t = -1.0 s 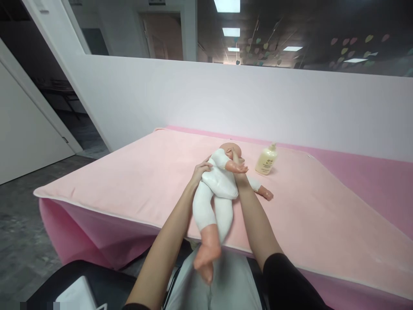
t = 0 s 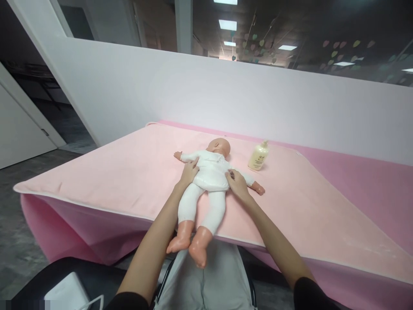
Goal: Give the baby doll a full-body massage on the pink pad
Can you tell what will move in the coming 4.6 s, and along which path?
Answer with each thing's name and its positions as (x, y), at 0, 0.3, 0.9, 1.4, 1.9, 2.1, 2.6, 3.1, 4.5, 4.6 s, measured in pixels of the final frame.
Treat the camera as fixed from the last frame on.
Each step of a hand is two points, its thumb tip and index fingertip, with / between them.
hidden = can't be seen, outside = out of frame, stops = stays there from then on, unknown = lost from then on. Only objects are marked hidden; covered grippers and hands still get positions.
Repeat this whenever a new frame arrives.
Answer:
baby doll with white cloth body: (211, 177) (216, 176) (222, 178) stops
left hand: (198, 168)/(200, 158) (203, 169)/(209, 158) (207, 165)/(210, 162) (202, 164)/(200, 156) (198, 165)/(195, 156) stops
right hand: (226, 173)/(227, 170) (228, 170)/(233, 166) (235, 169)/(238, 169) stops

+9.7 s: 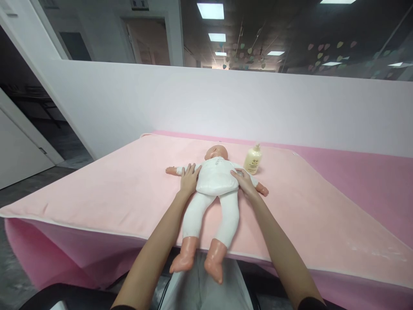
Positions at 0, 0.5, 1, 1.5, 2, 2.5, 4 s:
left hand: (199, 175)/(201, 166) (197, 174)/(200, 165) (197, 173)/(202, 168) (197, 174)/(203, 168) (198, 174)/(203, 169) (211, 174)/(214, 174) (216, 179)/(216, 176)
right hand: (231, 171)/(233, 170) (234, 172)/(234, 174) (238, 173)/(235, 176) (237, 174)/(234, 177) (237, 174)/(235, 175) (225, 190)/(224, 188) (226, 177)/(225, 170)

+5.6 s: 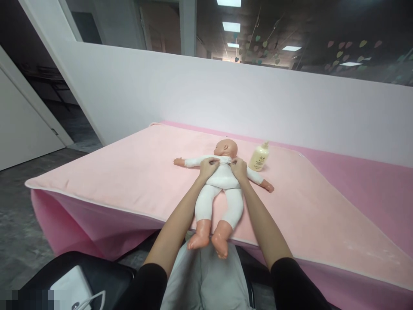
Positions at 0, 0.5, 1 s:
right hand: (231, 164)/(230, 163) (227, 145)/(235, 148) (230, 143)/(225, 151)

